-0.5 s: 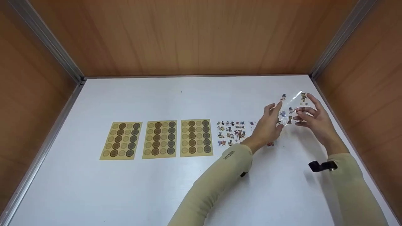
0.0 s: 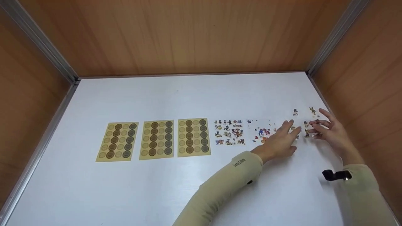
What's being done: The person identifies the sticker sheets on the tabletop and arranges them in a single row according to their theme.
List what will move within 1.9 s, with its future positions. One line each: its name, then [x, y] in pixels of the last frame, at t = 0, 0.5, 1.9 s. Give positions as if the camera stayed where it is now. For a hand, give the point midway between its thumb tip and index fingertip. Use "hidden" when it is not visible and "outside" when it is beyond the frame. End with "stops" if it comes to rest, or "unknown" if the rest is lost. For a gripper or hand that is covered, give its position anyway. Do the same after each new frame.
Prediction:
clear cartoon character sticker sheet: [304, 122] [299, 130] [296, 131]
left hand: [296, 138] [296, 145] [289, 142]
right hand: [312, 117] [309, 123] [297, 133]

